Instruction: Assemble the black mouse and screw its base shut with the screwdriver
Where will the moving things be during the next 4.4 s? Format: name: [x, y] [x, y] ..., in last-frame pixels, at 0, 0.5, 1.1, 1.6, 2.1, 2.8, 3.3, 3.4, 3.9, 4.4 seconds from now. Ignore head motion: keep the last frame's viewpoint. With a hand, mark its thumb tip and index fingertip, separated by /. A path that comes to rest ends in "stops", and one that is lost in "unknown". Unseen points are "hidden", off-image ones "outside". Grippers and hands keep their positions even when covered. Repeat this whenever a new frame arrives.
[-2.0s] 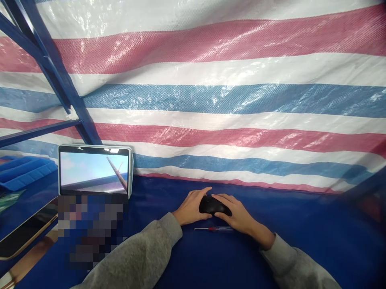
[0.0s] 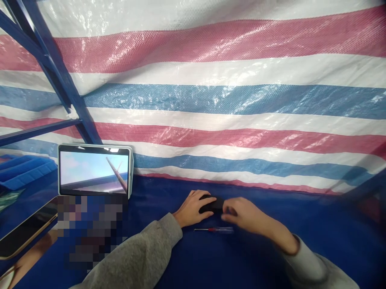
small screwdriver with clear and red handle: [215, 230] [216, 216] [218, 191] [218, 189] [218, 187] [218, 186] stops
left hand: [214, 214]/[218, 200] [208, 199]/[216, 197] [211, 203]/[211, 203] [206, 199]/[211, 196] [203, 196]/[209, 193] [203, 195]/[206, 195] [203, 192]/[202, 186] stops
right hand: [222, 216]/[226, 217] [225, 212]/[226, 212] [224, 183]/[225, 188] [224, 182]/[224, 186] [224, 180]/[224, 184] [225, 180]/[224, 181] [223, 178]/[221, 179] [222, 179]/[221, 181] [223, 178]/[221, 180] [221, 180]/[223, 185]

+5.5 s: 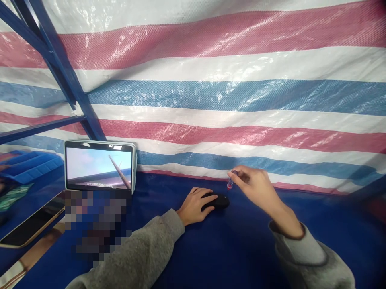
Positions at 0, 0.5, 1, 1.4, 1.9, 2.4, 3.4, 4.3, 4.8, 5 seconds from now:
right hand: [229, 173]/[232, 178] [228, 174]/[231, 181] [228, 174]/[232, 181] [228, 177]/[233, 183] [231, 177]/[230, 181] [228, 177]/[227, 179] [226, 176]/[230, 181] [228, 178]/[223, 181] [236, 183]/[228, 179] [234, 182]/[228, 180]

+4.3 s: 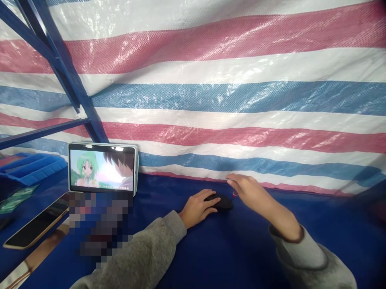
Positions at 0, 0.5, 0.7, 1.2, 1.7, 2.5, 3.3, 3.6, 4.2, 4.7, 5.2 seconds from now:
right hand: [230, 180]/[225, 182] [239, 184]/[230, 181] [236, 183]/[230, 181] [234, 183]/[230, 181] [235, 185]/[232, 184] [234, 182]/[234, 189] [230, 180]/[231, 185] [230, 181]/[232, 185] [235, 187]/[230, 183] [231, 184]/[227, 184] [229, 182]/[232, 183]

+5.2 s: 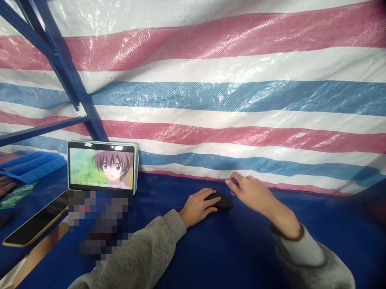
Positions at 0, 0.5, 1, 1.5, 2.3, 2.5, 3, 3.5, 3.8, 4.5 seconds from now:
right hand: [229, 181]/[232, 183] [232, 183]/[240, 190] [226, 182]/[238, 191] [227, 172]/[224, 177] [235, 176]/[234, 186] [246, 177]/[238, 179] [242, 177]/[238, 185] [237, 178]/[234, 185] [242, 176]/[233, 181] [237, 175]/[233, 184]

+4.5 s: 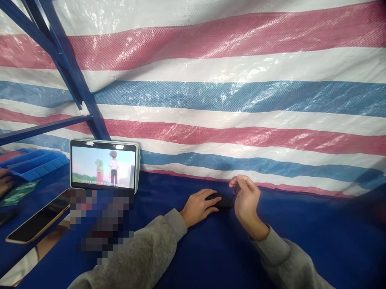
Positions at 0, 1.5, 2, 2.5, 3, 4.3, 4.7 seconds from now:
small screwdriver with clear and red handle: [235, 191] [234, 190] [234, 190] [234, 190] [234, 190] [218, 230] [218, 230]
left hand: [219, 211]/[222, 200] [219, 210]/[222, 200] [219, 211]/[223, 200] [219, 210]/[222, 200] [219, 210]/[222, 199] [212, 196]/[215, 191] [210, 197]/[214, 193]
right hand: [239, 176]/[235, 184] [237, 177]/[235, 175] [229, 175]/[230, 179] [236, 180]/[232, 181] [233, 181]/[230, 179] [222, 206]/[220, 192] [222, 205]/[221, 194]

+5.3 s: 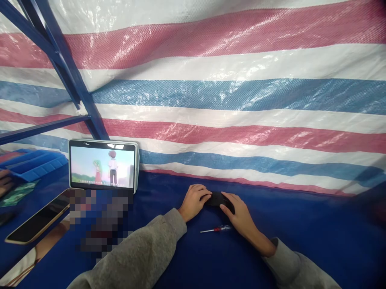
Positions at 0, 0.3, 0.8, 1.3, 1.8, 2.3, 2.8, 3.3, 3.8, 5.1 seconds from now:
small screwdriver with clear and red handle: [217, 230] [217, 230] [217, 230] [217, 230] [217, 230] [217, 230] [217, 230] [219, 230] [231, 185] [232, 190]
left hand: [211, 194]/[213, 194] [210, 193]/[212, 194] [210, 193]/[211, 194] [210, 193]/[211, 193] [210, 197]/[213, 195] [216, 202]/[217, 192] [219, 209]/[220, 193] [216, 204]/[219, 192] [217, 207]/[221, 194] [219, 209]/[222, 196]
right hand: [221, 203]/[220, 193] [221, 204]/[220, 193] [221, 204]/[220, 193] [221, 204]/[220, 193] [221, 203]/[220, 193] [222, 204]/[221, 190] [225, 199]/[222, 193] [236, 230]/[229, 227] [231, 175]/[232, 182] [229, 180]/[223, 179]

